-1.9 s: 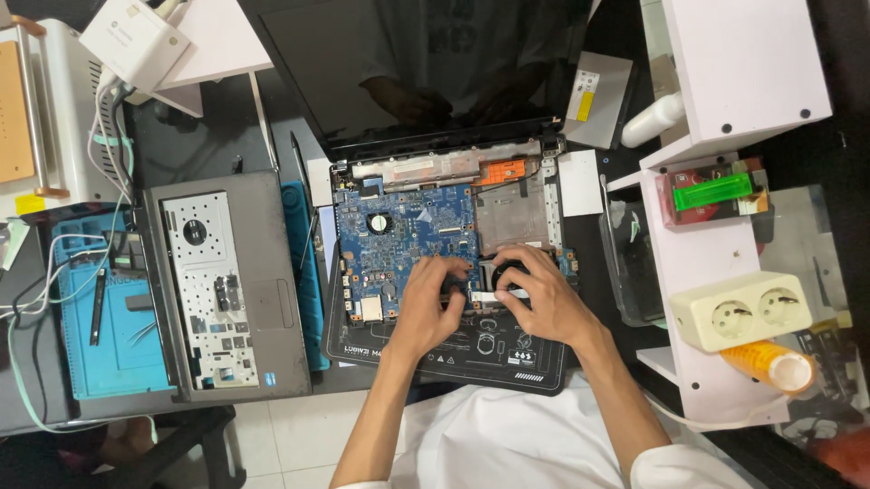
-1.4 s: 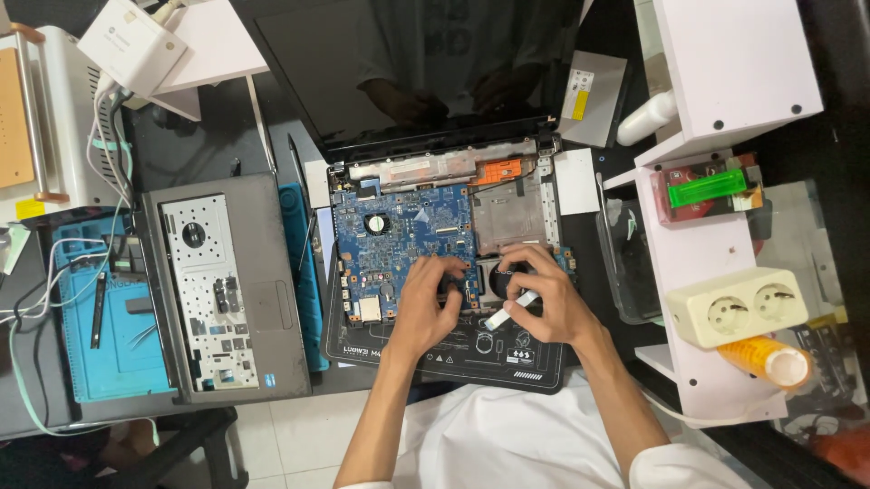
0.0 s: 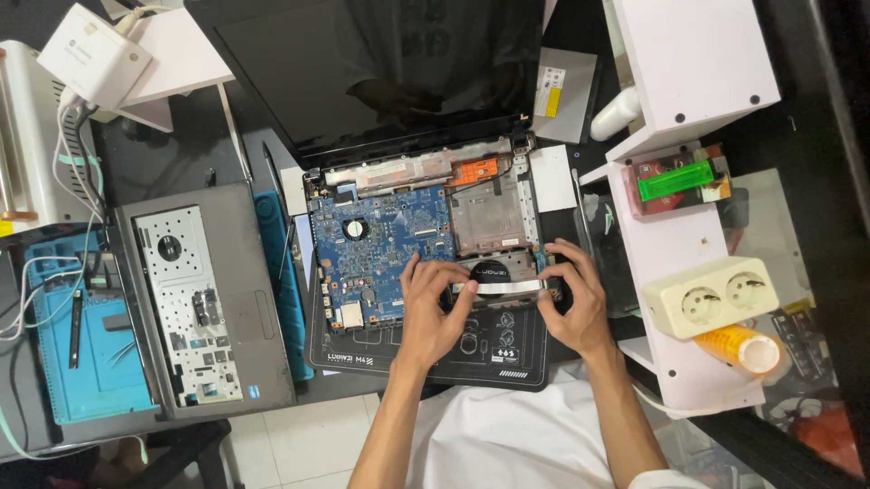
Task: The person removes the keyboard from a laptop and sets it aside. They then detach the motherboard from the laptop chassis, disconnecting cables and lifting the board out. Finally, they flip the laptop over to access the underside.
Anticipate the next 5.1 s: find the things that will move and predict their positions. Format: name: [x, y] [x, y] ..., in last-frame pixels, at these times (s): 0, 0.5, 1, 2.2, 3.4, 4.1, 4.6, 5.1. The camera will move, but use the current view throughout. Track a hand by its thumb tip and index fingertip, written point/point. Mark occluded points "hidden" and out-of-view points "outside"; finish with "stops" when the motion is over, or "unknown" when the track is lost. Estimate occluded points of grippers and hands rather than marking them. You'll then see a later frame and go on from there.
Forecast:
white ribbon cable: [510, 287] [511, 285] [514, 283] [513, 282] [447, 297] stops
left hand: [473, 285]/[466, 286] [472, 284]/[467, 284] [472, 283]/[467, 283] [474, 282]/[468, 283] [365, 307]/[336, 281] [363, 307]/[337, 283] [379, 311]/[367, 287] [464, 324]/[450, 283]
right hand: [546, 290]/[545, 278] [552, 289]/[549, 275] [548, 291]/[539, 266] [546, 289]/[532, 267] [446, 265]/[459, 234] [447, 247]/[453, 224] [451, 266]/[452, 220] [462, 255]/[450, 221]

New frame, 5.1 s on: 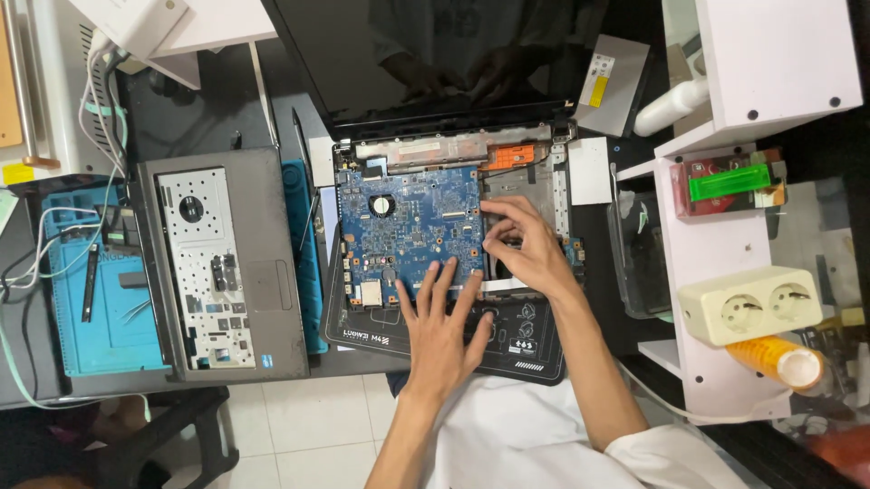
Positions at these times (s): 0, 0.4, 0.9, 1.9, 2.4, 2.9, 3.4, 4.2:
white ribbon cable: [507, 284] [524, 300] [516, 301] stops
left hand: [488, 317]/[477, 274] [517, 318]/[513, 298] [524, 337]/[522, 304] [514, 335]/[515, 304] [475, 316]/[477, 292] [374, 186]/[375, 161] [371, 178]/[373, 169] [369, 170]/[368, 167]
right hand: [489, 247]/[481, 211] [487, 240]/[481, 209] [476, 210]/[485, 208] [474, 207]/[480, 188] stops

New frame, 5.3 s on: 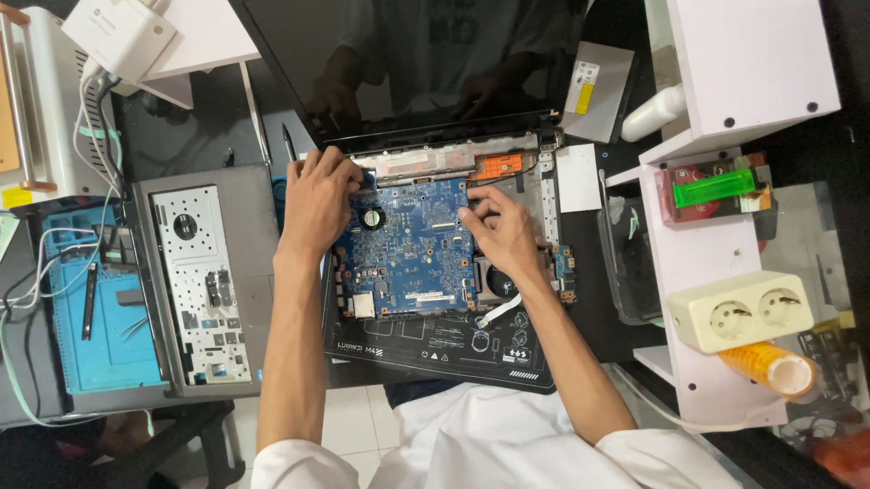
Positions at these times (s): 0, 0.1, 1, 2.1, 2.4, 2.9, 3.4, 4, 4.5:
left hand: [349, 182]/[354, 181] [348, 182]/[355, 180] [330, 196]/[335, 188] [349, 270]/[342, 255] [350, 272]/[345, 256] [349, 272]/[344, 259] [347, 274]/[344, 260] [335, 305]/[329, 290] [337, 309]/[330, 293]

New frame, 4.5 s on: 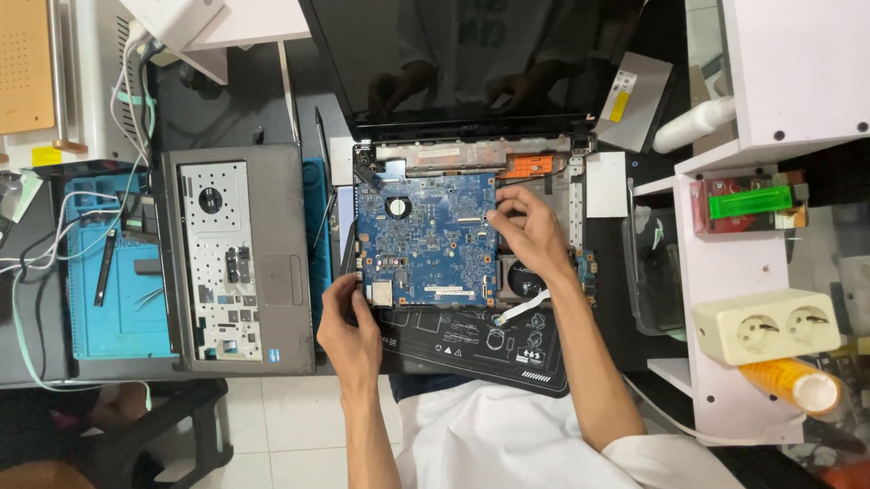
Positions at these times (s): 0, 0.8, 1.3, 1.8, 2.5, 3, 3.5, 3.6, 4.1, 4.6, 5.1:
black-handled screwdriver: [324, 223] [324, 223] [324, 223] [325, 212] [297, 172] [409, 211] [307, 188] [313, 181] [329, 170] [340, 168] [342, 167]
left hand: [356, 292]/[350, 275] [356, 288]/[345, 283] [338, 256]/[330, 244] [311, 241]/[309, 235] [313, 196]/[311, 196] [401, 215]/[395, 211] [296, 196]/[300, 192] [292, 190]/[293, 187] [293, 176]/[308, 173] [301, 165]/[309, 171] [305, 163]/[311, 171]
right hand: [492, 211]/[495, 198] [492, 216]/[497, 201] [491, 217]/[495, 204] [489, 215]/[495, 209] [496, 211]/[500, 209] [449, 212]/[449, 205] [421, 205]/[426, 199] [404, 206]/[399, 192] [393, 189]/[365, 153] [393, 201]/[379, 158] [394, 205]/[382, 172]

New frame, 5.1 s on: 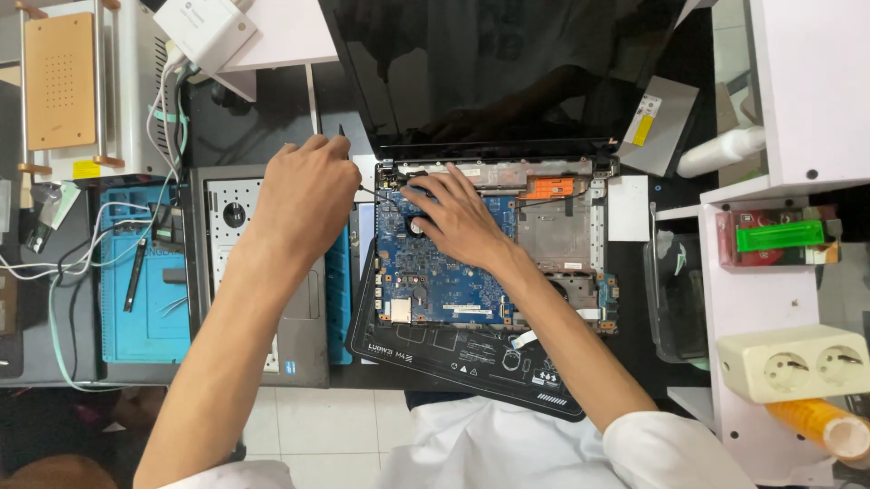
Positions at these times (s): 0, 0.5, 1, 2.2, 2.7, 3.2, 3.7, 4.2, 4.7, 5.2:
black-handled screwdriver: [367, 190] [364, 189] [364, 187] [388, 183] [383, 185] [375, 187] [378, 189] stops
left hand: [331, 187]/[337, 194] [329, 182]/[335, 189] [331, 182]/[337, 189] [361, 176]/[369, 159] [360, 171]/[364, 153] [369, 168]/[352, 165] [352, 176]/[352, 170] [357, 178]/[356, 161] [362, 181]/[366, 159] [357, 186]/[356, 164]

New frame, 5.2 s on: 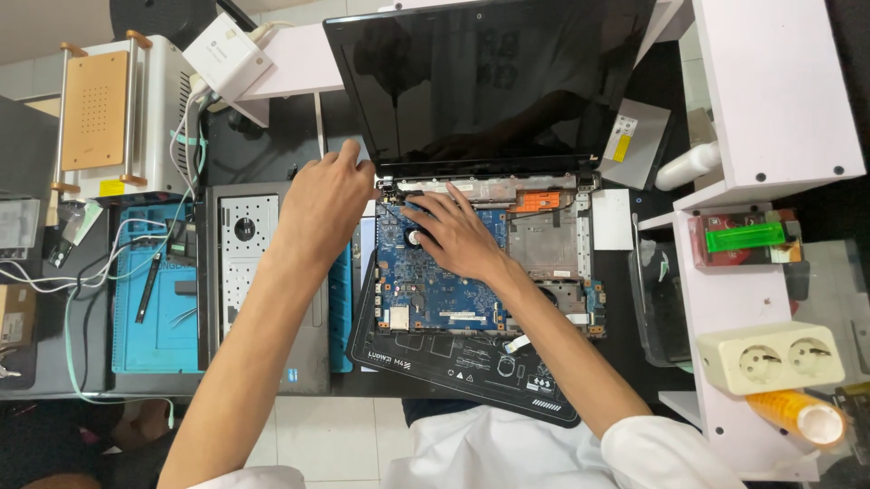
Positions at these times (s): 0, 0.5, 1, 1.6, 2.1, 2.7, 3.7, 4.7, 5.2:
black-handled screwdriver: [381, 202] [379, 205] [361, 211] [283, 227] [298, 226] [362, 243] stops
left hand: [360, 197]/[359, 176] [369, 200]/[362, 181] [350, 212]/[339, 203] [265, 230]/[249, 236] [294, 251]/[292, 260] [365, 255]/[355, 267] [373, 269]/[372, 259] [365, 280]/[368, 271] [370, 277]/[370, 271]
right hand: [415, 237]/[404, 210] [416, 237]/[404, 209] [409, 240]/[405, 221] [352, 261]/[358, 254] [370, 272]/[364, 241] [512, 255]/[519, 232] [496, 264]/[506, 233] [493, 265]/[502, 232] [500, 257]/[501, 228]

